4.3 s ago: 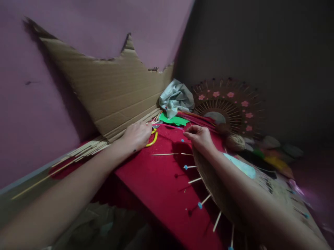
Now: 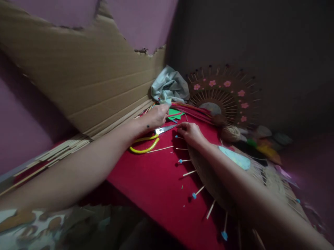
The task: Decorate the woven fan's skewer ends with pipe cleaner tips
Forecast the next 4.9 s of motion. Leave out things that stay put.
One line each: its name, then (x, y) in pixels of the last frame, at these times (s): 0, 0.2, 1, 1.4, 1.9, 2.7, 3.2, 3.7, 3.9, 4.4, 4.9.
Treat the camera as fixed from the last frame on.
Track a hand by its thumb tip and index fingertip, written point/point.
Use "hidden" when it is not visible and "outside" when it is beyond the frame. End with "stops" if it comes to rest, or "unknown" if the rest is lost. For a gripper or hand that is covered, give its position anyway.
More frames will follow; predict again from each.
pink-red pipe cleaner: (175, 115) (173, 123) (177, 141) (177, 142) (178, 142) (179, 142) stops
left hand: (167, 117)/(170, 118) (174, 124)/(176, 125) (172, 143)/(173, 146) (174, 147)/(175, 152) (172, 147)/(176, 153) (172, 147)/(176, 152) (172, 146)/(176, 152) (170, 147)/(174, 150) (170, 144)/(173, 150) stops
right hand: (178, 131)/(176, 129) (187, 131)/(182, 131) (180, 150)/(177, 149) stops

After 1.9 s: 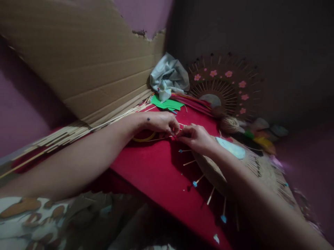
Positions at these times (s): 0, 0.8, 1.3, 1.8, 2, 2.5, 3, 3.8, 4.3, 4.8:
left hand: (172, 135)/(176, 142) (172, 136)/(176, 141) (171, 135)/(176, 141) (170, 136)/(173, 139) (169, 133)/(173, 139) (170, 131)/(174, 139) (170, 132)/(174, 138) (169, 130)/(174, 137) stops

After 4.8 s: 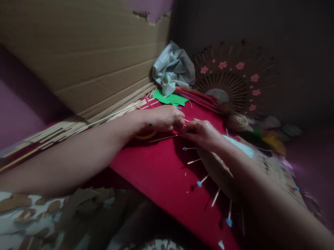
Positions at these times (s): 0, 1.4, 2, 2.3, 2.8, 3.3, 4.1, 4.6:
pink-red pipe cleaner: (184, 127) (186, 126) (188, 128) (188, 127) (188, 130) (189, 129) (158, 144) (181, 136)
left hand: (172, 126)/(176, 134) (184, 125)/(179, 128) (180, 132)/(177, 134) (183, 126)/(180, 130) (189, 125)/(184, 129) (187, 130)/(182, 129) (188, 130)/(184, 132) (182, 135)/(179, 139)
right hand: (183, 135)/(181, 137) (186, 129)/(186, 131) (190, 126)/(190, 128) (191, 126)/(189, 127) (191, 125)/(191, 129) (193, 124)/(191, 129) (191, 122)/(190, 126) (187, 126)/(184, 128)

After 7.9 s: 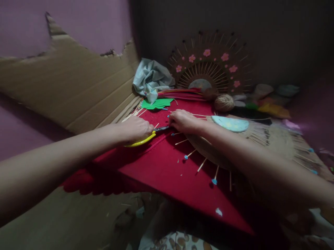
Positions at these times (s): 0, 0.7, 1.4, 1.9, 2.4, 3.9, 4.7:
scissors with yellow and red handles: (149, 135) (141, 130) (133, 125) stops
pink-red pipe cleaner: (156, 142) (155, 144) (166, 123) (175, 137) (178, 139) stops
right hand: (173, 124)/(171, 126) (185, 128)/(181, 129) (185, 137)/(181, 140) (182, 139)/(180, 142) (180, 138)/(177, 141) (180, 139)/(178, 140) (182, 137)/(178, 136)

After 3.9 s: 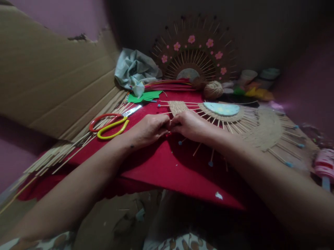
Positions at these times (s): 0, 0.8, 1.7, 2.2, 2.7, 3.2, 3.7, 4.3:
pink-red pipe cleaner: (169, 130) (170, 129) (167, 130) (166, 130) (167, 123) (171, 129) (168, 123) (169, 129)
left hand: (169, 131)/(167, 131) (166, 130)/(165, 133) (163, 132)/(163, 135) (163, 134)/(159, 137) (164, 125)/(161, 128) (168, 132)/(165, 141) (167, 119)/(164, 124) (168, 129)/(164, 135)
right hand: (171, 129)/(169, 131) (173, 127)/(169, 127) (170, 128)/(167, 131) (172, 124)/(169, 127) (172, 123)/(168, 127) (173, 122)/(169, 124) stops

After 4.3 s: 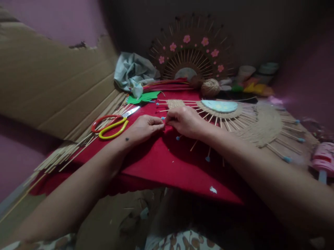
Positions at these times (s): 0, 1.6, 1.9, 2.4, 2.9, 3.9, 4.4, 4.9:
scissors with yellow and red handles: (118, 121) hidden (131, 171) (140, 153) (146, 146) (143, 145) (110, 123) (103, 119)
pink-red pipe cleaner: (165, 127) (148, 135) (144, 137) (144, 135) (151, 133) (150, 133) (146, 132) (146, 132)
right hand: (169, 121)/(165, 123) (170, 124)/(167, 127) (170, 124)/(167, 127) (170, 124)/(167, 127) (170, 124)/(167, 127) (170, 126)/(167, 130) (170, 128)/(169, 132) (185, 116)/(182, 119)

